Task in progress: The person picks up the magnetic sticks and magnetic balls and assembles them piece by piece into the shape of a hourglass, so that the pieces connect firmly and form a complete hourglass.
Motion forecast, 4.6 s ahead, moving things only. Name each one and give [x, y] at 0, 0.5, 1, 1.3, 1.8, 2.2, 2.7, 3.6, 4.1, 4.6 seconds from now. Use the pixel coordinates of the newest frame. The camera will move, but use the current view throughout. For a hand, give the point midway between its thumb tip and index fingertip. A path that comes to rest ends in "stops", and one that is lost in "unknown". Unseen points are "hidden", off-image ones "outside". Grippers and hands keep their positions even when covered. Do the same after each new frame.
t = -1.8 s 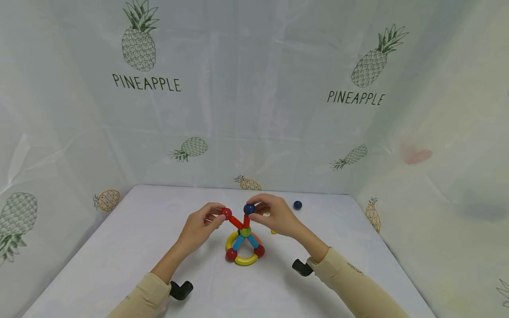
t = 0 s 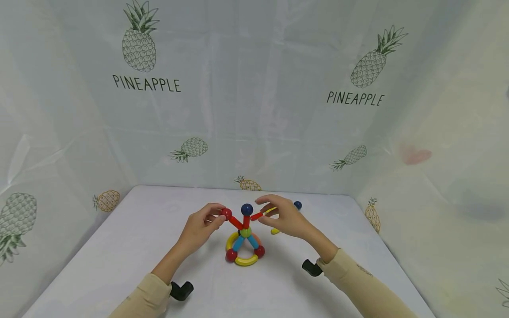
curved yellow magnetic stick: hidden [286, 224] [286, 224] [285, 227] [286, 228] [286, 231] [285, 234] [284, 233] [282, 230] [276, 213]
right hand: [258, 215] [280, 223] [287, 227] [287, 229] [288, 233] [287, 237] [285, 238] [286, 237] [286, 234] [278, 217]

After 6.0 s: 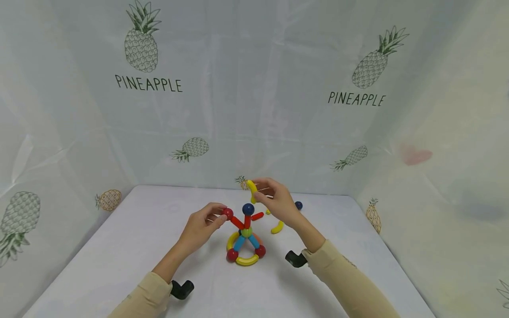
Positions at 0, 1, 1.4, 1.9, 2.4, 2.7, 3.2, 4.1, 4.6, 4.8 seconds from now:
dark blue magnetic ball: [248, 209] [254, 209] [256, 211] [260, 214] [260, 216] [261, 217] [261, 218] [263, 216] [262, 215] [262, 212]
curved yellow magnetic stick: [253, 191] [253, 190] [253, 193] [252, 200] [251, 203] [251, 204] [250, 206] stops
left hand: [226, 215] [228, 214] [230, 214] [232, 215] stops
right hand: [253, 190] [253, 190] [253, 194] [252, 198] [250, 202] [250, 204] [249, 205] [250, 207] [260, 216] [260, 215]

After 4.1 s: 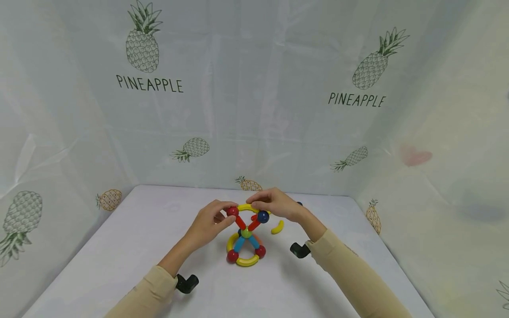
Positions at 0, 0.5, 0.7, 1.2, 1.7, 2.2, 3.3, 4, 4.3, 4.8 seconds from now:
dark blue magnetic ball: [263, 216] [262, 215] [263, 212] [257, 207] [256, 205] [255, 204] [252, 205] [251, 204] stops
curved yellow magnetic stick: [248, 208] [248, 208] [247, 207] [242, 205] [241, 205] [240, 206] [239, 207] stops
right hand: [250, 207] [260, 216] [261, 215] [260, 207] [259, 207] [257, 207] [255, 208] [259, 209] [262, 211] [261, 215]

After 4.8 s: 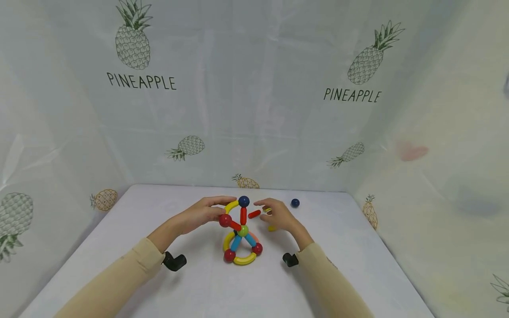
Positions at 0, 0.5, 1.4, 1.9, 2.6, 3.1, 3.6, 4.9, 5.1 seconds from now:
red magnetic stick: [254, 214] [255, 213] [257, 220] [257, 211] [247, 217] stops
right hand: [257, 213] [255, 216] [256, 225] [257, 216] [247, 219] [244, 220] stops

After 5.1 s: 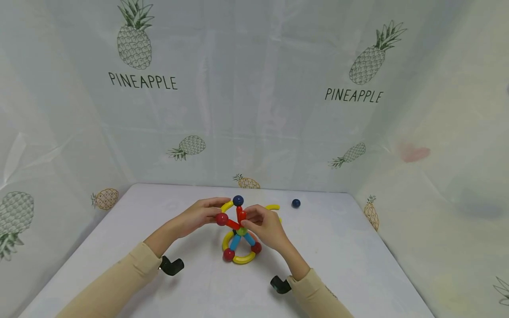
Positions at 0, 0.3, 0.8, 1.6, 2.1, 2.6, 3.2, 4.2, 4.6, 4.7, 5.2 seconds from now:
dark blue magnetic ball: [296, 203] [296, 203] [296, 203] [296, 203] [295, 203] [294, 207] [281, 202] [247, 205] [244, 207] stops
right hand: [242, 220] [242, 220] [254, 219] [291, 206] [295, 205] [296, 210] [282, 205] [248, 209] [243, 212] stops

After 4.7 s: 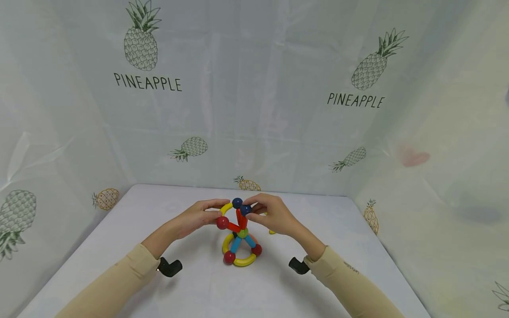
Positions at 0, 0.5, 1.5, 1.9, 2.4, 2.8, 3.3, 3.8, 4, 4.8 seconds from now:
curved yellow magnetic stick: [272, 232] [272, 232] [272, 232] [272, 232] [272, 232] [275, 228] [274, 231] [273, 231] [273, 230] [270, 217]
right hand: [246, 214] [246, 215] [256, 215] [271, 225] [279, 230] [278, 232] [276, 236] [274, 235] [274, 234] [273, 222]

